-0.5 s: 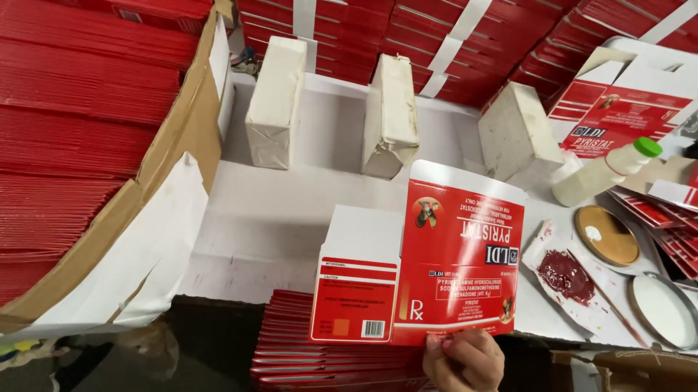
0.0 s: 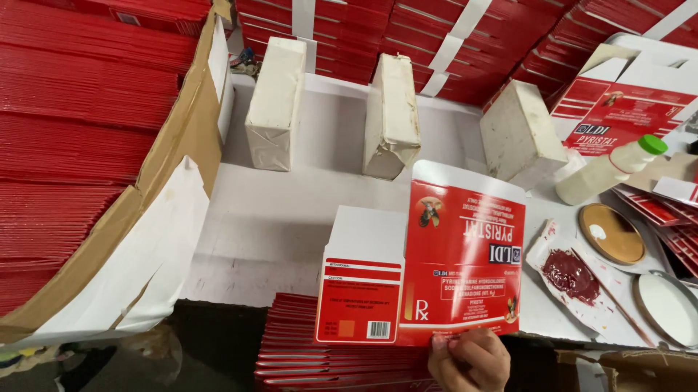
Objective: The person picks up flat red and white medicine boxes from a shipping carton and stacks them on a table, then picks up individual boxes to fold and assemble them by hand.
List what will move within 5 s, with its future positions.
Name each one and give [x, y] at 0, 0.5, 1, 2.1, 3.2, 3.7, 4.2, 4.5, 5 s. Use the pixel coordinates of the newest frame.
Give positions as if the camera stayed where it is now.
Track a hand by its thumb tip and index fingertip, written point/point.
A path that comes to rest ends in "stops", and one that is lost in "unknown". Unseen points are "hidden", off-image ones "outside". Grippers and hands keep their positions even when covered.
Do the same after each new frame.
red and white Pyristat medicine box: [445, 267] [446, 277] [450, 266] [307, 238] [330, 253] [322, 259] [320, 260] [321, 265] [332, 273]
right hand: [436, 331]/[435, 349] [434, 341]/[435, 359] [414, 333]/[419, 330] [376, 324]/[372, 279] [375, 313]/[392, 240] [370, 316]/[384, 282] [366, 314]/[380, 281] [364, 326]/[380, 259] [366, 347]/[383, 239]

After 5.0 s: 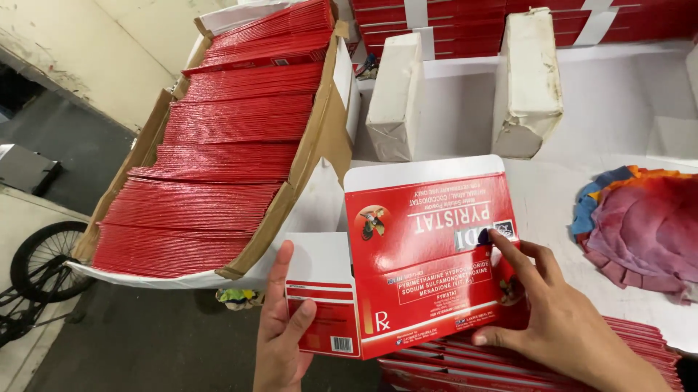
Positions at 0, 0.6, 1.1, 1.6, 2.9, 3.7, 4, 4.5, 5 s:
red and white Pyristat medicine box: [425, 261] [428, 265] [427, 266] [423, 268] [471, 277] [489, 301] [495, 288] [501, 292] [500, 316]
left hand: [312, 298]/[290, 248] [339, 316]/[314, 253] [345, 321]/[329, 280] [322, 323]/[331, 283] [366, 267]/[375, 274] [369, 273]/[394, 275] [369, 274]/[383, 289] [363, 275]/[379, 291] [365, 281]/[389, 285]
right hand: [468, 339]/[491, 228] [467, 340]/[490, 230] [467, 341]/[489, 231] [466, 353]/[485, 234] [406, 242]/[389, 198] [403, 208]/[420, 217] [426, 230]/[445, 216] [515, 252]/[500, 232] [528, 279]/[512, 275]

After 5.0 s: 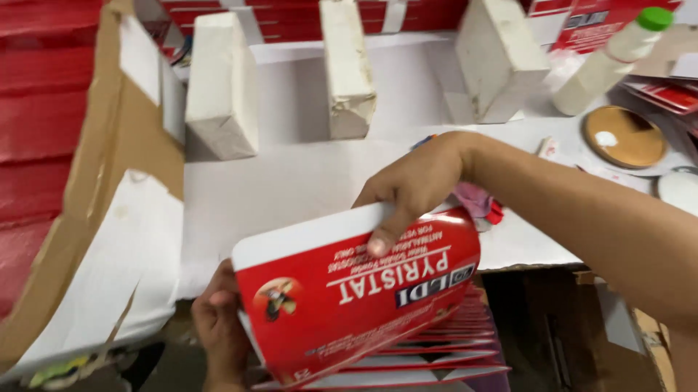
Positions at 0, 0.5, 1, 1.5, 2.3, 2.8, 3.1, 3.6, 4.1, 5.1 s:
red and white Pyristat medicine box: [360, 294] [364, 291] [348, 282] [321, 285] [343, 270] [328, 264] [303, 254] [323, 232] [315, 241] [309, 245]
left hand: [217, 298]/[251, 292] [227, 277]/[242, 266] [238, 252]/[266, 261] [250, 278]/[260, 278] [316, 353]/[261, 263] [275, 381]/[197, 242] [265, 318]/[219, 234] [253, 274]/[223, 230] [269, 306]/[262, 253] [238, 295]/[215, 256]
right hand: [375, 256]/[365, 252] [349, 259]/[336, 215] [345, 348]/[294, 261] [359, 327]/[304, 258] [360, 325]/[303, 249] [341, 327]/[290, 256] [333, 325]/[283, 248] [315, 256]/[256, 233] [286, 313]/[234, 306] [407, 210]/[382, 187]

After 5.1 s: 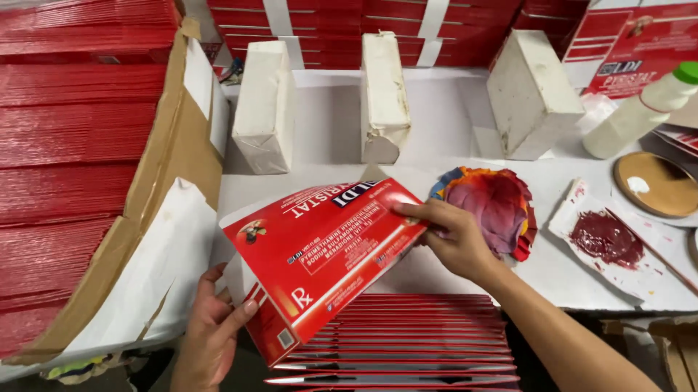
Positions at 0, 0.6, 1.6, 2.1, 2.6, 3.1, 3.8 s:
stack of flat red and white medicine boxes: [398, 343] [398, 343] [398, 343] [403, 304] [397, 311] [405, 341] [382, 325]
red and white Pyristat medicine box: [325, 259] [341, 265] hidden hidden [312, 251] [325, 270] hidden
left hand: [253, 302]/[233, 264] [244, 325]/[206, 259] [294, 377]/[213, 263] [320, 329]/[339, 288] [316, 334]/[327, 298] [320, 329]/[327, 300] [219, 332]/[263, 271]
right hand: [422, 233]/[400, 208] [409, 270]/[411, 253] unknown

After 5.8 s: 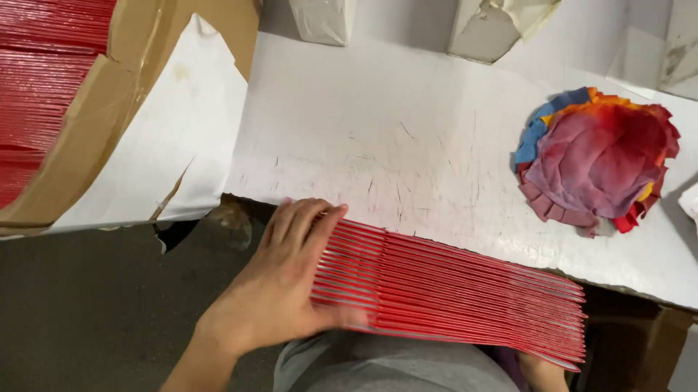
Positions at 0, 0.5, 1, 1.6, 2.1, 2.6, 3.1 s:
stack of flat red and white medicine boxes: [436, 289] [416, 285] [421, 288] [407, 294] [396, 282] [397, 282] [399, 273]
multicolored cloth pad: [597, 160] [597, 160] [597, 160] [597, 160] [572, 181] [496, 281] [493, 272]
left hand: [356, 296]/[334, 203] [406, 328]/[410, 234] [396, 321]/[398, 245] [398, 329]/[416, 251] [414, 323]/[412, 249] [406, 288]/[427, 252] [419, 291]/[429, 249]
right hand: [519, 382]/[517, 367] [487, 335]/[497, 313] [471, 383]/[558, 278] [485, 354]/[514, 272] [673, 158]/[679, 148] [451, 327]/[454, 311] [447, 308]/[452, 296]

